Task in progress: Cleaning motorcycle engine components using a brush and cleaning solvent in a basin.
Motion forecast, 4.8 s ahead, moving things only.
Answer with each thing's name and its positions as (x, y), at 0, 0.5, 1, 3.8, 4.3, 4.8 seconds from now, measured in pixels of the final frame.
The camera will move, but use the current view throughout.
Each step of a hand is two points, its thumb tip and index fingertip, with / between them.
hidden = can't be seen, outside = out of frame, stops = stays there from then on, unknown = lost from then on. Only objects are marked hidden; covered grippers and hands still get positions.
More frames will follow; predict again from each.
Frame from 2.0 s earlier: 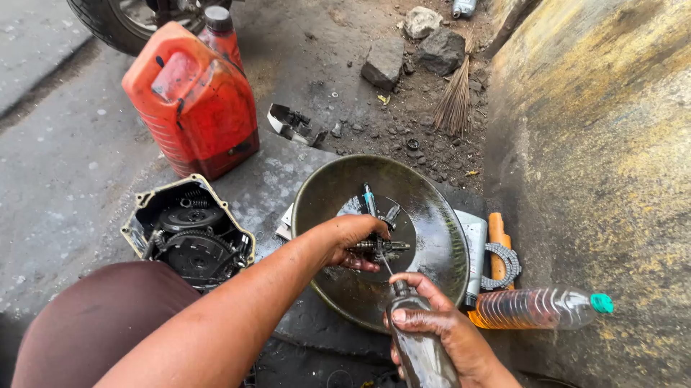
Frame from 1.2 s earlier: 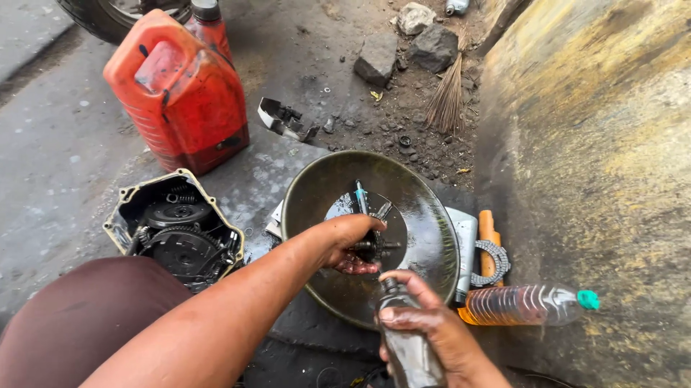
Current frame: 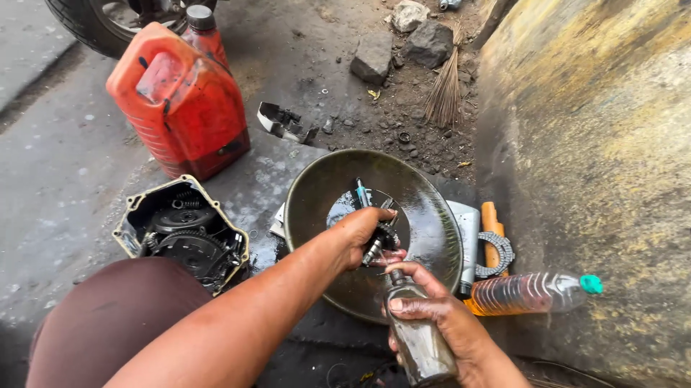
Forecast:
steel gear shaft: (379, 239) (378, 242) (375, 244) hidden hidden (380, 222)
small grimy clear squirt bottle: (418, 332) (407, 340) (407, 334) hidden hidden (420, 314)

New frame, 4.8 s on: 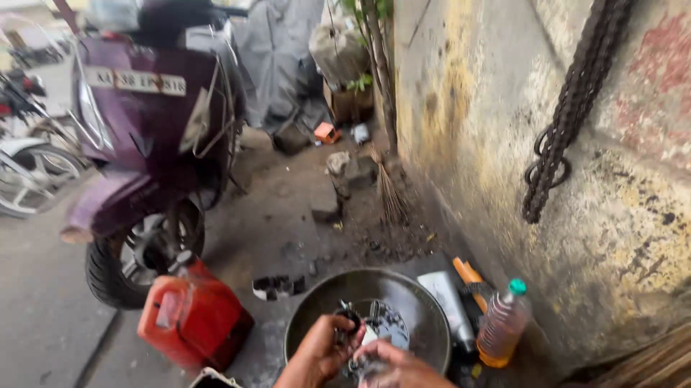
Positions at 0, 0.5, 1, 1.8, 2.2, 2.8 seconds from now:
steel gear shaft: (347, 321) (365, 328) (366, 325) (348, 307) (350, 316) (361, 315)
small grimy clear squirt bottle: (373, 372) (385, 383) (463, 349) (478, 379) (492, 382) (492, 382)
left hand: (349, 326)/(358, 318) (367, 331)/(368, 322) (376, 329)/(361, 308) (359, 323)/(341, 280) (365, 327)/(347, 293) (367, 328)/(359, 297)
right hand: (373, 378)/(366, 352) (366, 380)/(363, 342) (459, 357)/(469, 325) (483, 362)/(488, 340) (443, 324)/(450, 295) (430, 294)/(442, 271)

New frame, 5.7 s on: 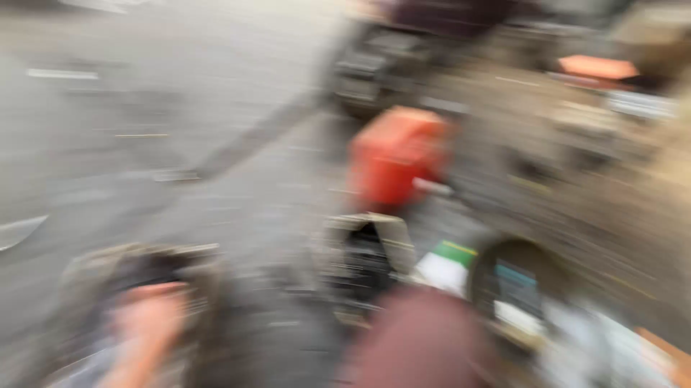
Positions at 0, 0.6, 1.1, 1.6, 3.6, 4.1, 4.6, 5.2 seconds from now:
steel gear shaft: hidden (588, 324) (588, 324) (582, 322) hidden (520, 336) (550, 342) (537, 349)
paintbrush with teal and black handle: hidden (558, 312) (663, 347) (652, 346) hidden (551, 356) (600, 364) (596, 359)
left hand: (209, 288)/(204, 292) (670, 293)/(634, 266) (581, 337)/(562, 319) (582, 335)/(571, 314) unknown
right hand: (555, 334)/(560, 315) (574, 354)/(591, 334) (665, 364)/(666, 359) (681, 370)/outside unknown

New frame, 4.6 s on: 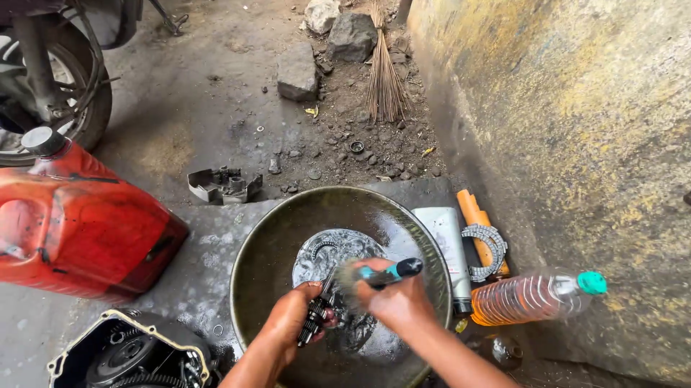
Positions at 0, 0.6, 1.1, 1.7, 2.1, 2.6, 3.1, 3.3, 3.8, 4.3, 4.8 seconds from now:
steel gear shaft: (317, 309) (315, 324) (318, 317) (315, 310) (319, 312) (314, 311) (322, 309) (323, 323) (317, 333) (324, 323) (324, 327)
paintbrush with teal and black handle: (378, 276) (373, 276) (372, 274) (378, 288) (349, 315) (351, 311) (362, 294) (361, 307) (369, 296) stops
left hand: (317, 286)/(327, 296) (319, 288)/(328, 311) (320, 282)/(333, 304) (317, 282)/(324, 289) (312, 277)/(327, 282) (305, 261)/(324, 272) (306, 272)/(319, 280) (306, 278)/(323, 282) (306, 278)/(328, 283) (311, 272)/(323, 282) (299, 274)/(318, 274)
right hand: (361, 293)/(354, 278) (357, 280)/(356, 263) (348, 287)/(345, 270) (373, 297)/(374, 281) (338, 313)/(334, 299) (327, 319)/(334, 300) (333, 309)/(336, 304) (326, 313)/(329, 309) (347, 299)/(355, 297) (337, 309)/(342, 301) (335, 304)/(340, 300)

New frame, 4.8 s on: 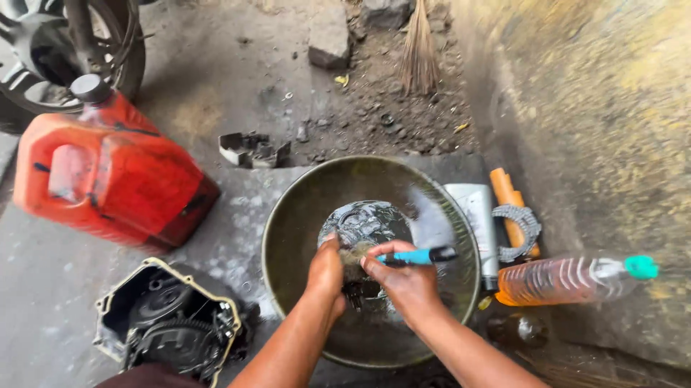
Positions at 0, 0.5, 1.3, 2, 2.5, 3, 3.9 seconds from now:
steel gear shaft: (352, 285) (357, 284) (349, 281) (352, 286) (349, 296) (337, 290) (348, 270)
left hand: (330, 232)/(347, 234) (335, 224)/(356, 234) (333, 226)/(355, 239) (342, 241)/(350, 244) (335, 240)/(355, 249) (330, 234)/(345, 242) (338, 220)/(356, 229)
right hand: (366, 262)/(371, 258) (367, 260)/(372, 255) (367, 262)/(373, 257) (373, 259)/(377, 255) (363, 269)/(369, 264) (360, 276)/(366, 272) (361, 267)/(369, 262)

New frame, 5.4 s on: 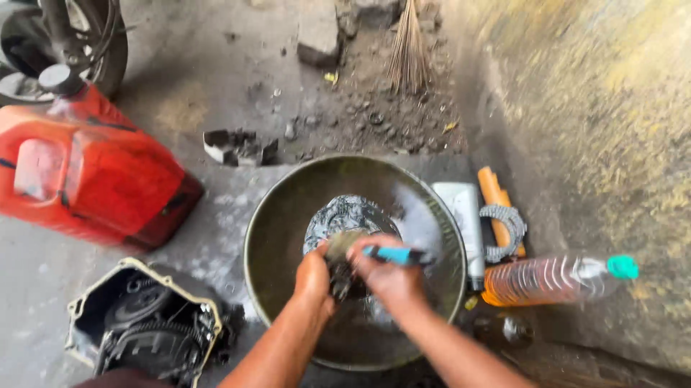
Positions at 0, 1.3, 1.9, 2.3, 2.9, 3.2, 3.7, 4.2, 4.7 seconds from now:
steel gear shaft: (340, 280) (338, 274) (332, 260) (329, 270) (330, 269) (327, 278) (338, 273) (339, 276) (340, 257)
paintbrush with teal and black handle: (378, 252) (387, 261) (379, 249) (369, 252) (394, 244) (375, 265) (392, 238) (388, 252) (421, 228)
left hand: (324, 236)/(345, 234) (320, 221)/(337, 229) (310, 211)/(337, 219) (304, 217)/(334, 222) (321, 229)/(331, 239) (312, 233)/(326, 242) (331, 233)/(350, 242) (324, 241)/(345, 248) (326, 237)/(348, 247)
right hand: (373, 242)/(365, 240) (352, 253)/(358, 245) (349, 252)/(356, 245) (337, 253)/(345, 245) (369, 253)/(378, 251) (348, 262)/(352, 259) (359, 243)/(362, 238) (357, 251)/(358, 245) (386, 212)/(388, 223)

